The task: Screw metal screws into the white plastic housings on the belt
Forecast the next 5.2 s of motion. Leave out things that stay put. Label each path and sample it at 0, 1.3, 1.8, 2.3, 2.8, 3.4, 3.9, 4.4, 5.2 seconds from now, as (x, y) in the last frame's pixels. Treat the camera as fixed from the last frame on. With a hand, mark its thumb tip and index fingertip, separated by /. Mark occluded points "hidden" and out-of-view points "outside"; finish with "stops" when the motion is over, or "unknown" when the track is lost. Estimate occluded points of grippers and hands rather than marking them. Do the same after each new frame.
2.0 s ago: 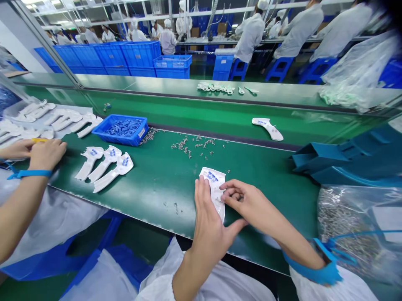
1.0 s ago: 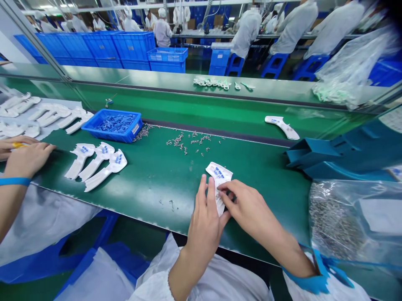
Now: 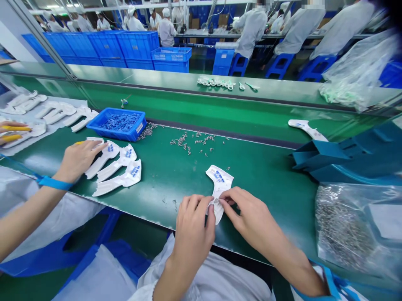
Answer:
white plastic housing with blue inserts: (219, 188) (222, 188) (223, 188) (225, 186) (227, 185) (221, 188) (220, 182) (221, 181) (219, 187)
left hand: (212, 207)/(216, 200) (214, 199)/(215, 205) (215, 198)/(218, 203) (215, 195)/(219, 197) (227, 202)/(227, 204) (223, 211)/(218, 193) (233, 210)/(217, 175) (236, 211)/(219, 176) (240, 215)/(209, 174)
right hand: (223, 200)/(220, 203) (259, 182)/(233, 189) (257, 184)/(234, 191) (246, 192)/(232, 195) (229, 204)/(224, 198) (224, 199)/(223, 209) (221, 195)/(229, 205) (222, 194)/(227, 201) (240, 171)/(234, 172)

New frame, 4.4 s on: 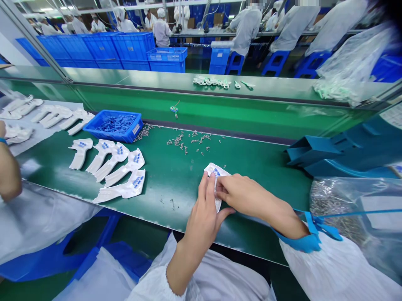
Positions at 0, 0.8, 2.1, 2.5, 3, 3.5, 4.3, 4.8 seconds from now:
white plastic housing with blue inserts: (217, 179) (215, 185) (221, 180) (221, 179) (232, 169) (229, 94) (270, 102) (270, 102)
white plastic housing with blue inserts: (127, 187) (127, 187) (127, 187) (127, 187) (127, 187) (127, 187) (133, 184) (227, 197)
left hand: (232, 208)/(213, 174) (235, 212)/(205, 173) (246, 214)/(226, 169) (246, 215)/(221, 167) (211, 184)/(208, 160) (216, 108)/(212, 97) (149, 181)/(146, 174) (212, 191)/(211, 171)
right hand: (219, 192)/(223, 199) (235, 168)/(230, 170) (226, 191)/(225, 198) (226, 190)/(226, 191) (253, 168)/(250, 171) (251, 168)/(247, 174) (223, 146)/(216, 145) (239, 160)/(238, 162)

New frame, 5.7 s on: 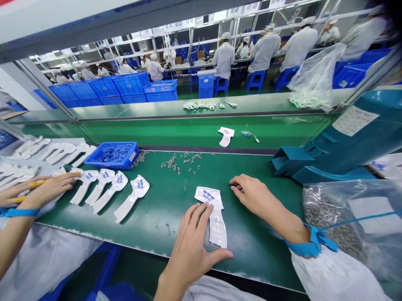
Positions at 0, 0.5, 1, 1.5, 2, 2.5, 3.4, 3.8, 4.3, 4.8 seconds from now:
white plastic housing with blue inserts: (214, 212) (211, 212) (211, 212) (209, 212) (208, 212) (208, 211) (200, 211) stops
left hand: (230, 254)/(213, 206) (236, 257)/(211, 203) (238, 263)/(210, 200) (236, 255)/(209, 200) (236, 253)/(209, 200) (237, 254)/(209, 200) (218, 233)/(200, 201) (210, 225)/(200, 205) (214, 229)/(200, 205) (190, 223)/(197, 199)
right hand: (234, 186)/(230, 185) (237, 188)/(237, 193) (239, 196)/(238, 200) (219, 221)/(217, 225) (221, 221)/(219, 224) (219, 218)/(216, 215) (204, 191)/(201, 186) (205, 215)/(209, 216) (212, 210)/(215, 221) (217, 217)/(224, 226)

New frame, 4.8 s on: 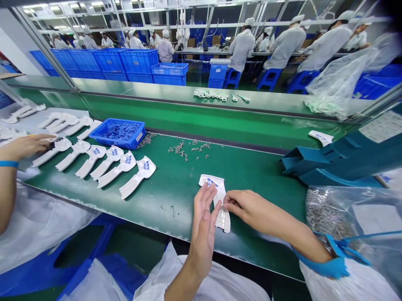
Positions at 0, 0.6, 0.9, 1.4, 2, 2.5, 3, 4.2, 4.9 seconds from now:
white plastic housing with blue inserts: (217, 196) (221, 193) (228, 191) (243, 178) (246, 119) (274, 117) stops
white plastic housing with blue inserts: (142, 174) (142, 174) (142, 174) (142, 174) (142, 174) (142, 174) (142, 169) (215, 191) (215, 191)
left hand: (203, 206)/(208, 185) (209, 208)/(208, 184) (201, 207)/(201, 182) (209, 189)/(208, 171) (256, 113)/(244, 109) (186, 164)/(181, 154) (148, 184)/(138, 172) (222, 215)/(213, 186) (238, 225)/(214, 175)
right hand: (224, 204)/(230, 213) (225, 203)/(226, 205) (226, 194)/(230, 197) (241, 176)/(230, 180) (258, 116)/(249, 117) (255, 144)/(258, 137) (245, 140)/(249, 132) (227, 178)/(224, 181) (219, 194)/(218, 200)

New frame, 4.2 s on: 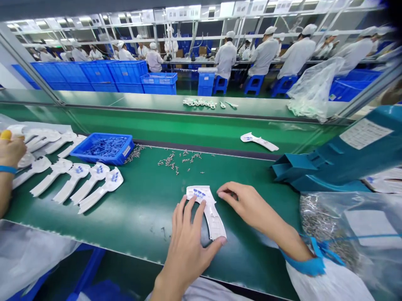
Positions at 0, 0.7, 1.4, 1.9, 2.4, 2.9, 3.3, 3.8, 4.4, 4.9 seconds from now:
left hand: (217, 235)/(206, 202) (235, 246)/(206, 191) (236, 247)/(207, 192) (234, 244)/(207, 192) (229, 240)/(210, 194) (238, 251)/(209, 192) (237, 249)/(208, 192) (238, 250)/(209, 192) (236, 248)/(206, 193) (209, 219)/(207, 200)
right hand: (220, 192)/(216, 196) (212, 211)/(212, 218) (214, 213)/(211, 218) (218, 213)/(213, 217) (213, 223)/(214, 230) (213, 213)/(215, 221) (215, 211)/(216, 218) (216, 212)/(216, 211) (207, 177)/(206, 180) (212, 204)/(213, 210)

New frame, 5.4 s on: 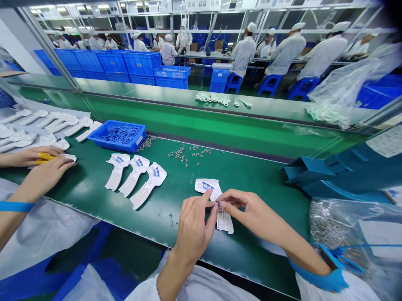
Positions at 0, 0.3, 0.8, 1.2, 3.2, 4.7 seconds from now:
white plastic housing with blue inserts: (215, 197) (215, 198) (215, 197) (216, 198) (233, 133) (256, 141)
white plastic housing with blue inserts: (152, 181) (152, 181) (152, 181) (152, 181) (152, 181) (208, 194)
left hand: (214, 207)/(213, 190) (219, 211)/(218, 191) (240, 225)/(220, 189) (237, 224)/(218, 189) (232, 127)/(226, 117) (232, 230)/(213, 184)
right hand: (219, 202)/(215, 205) (222, 198)/(220, 204) (224, 205)/(227, 212) (226, 205)/(228, 213) (240, 135)/(238, 130) (216, 200)/(213, 205)

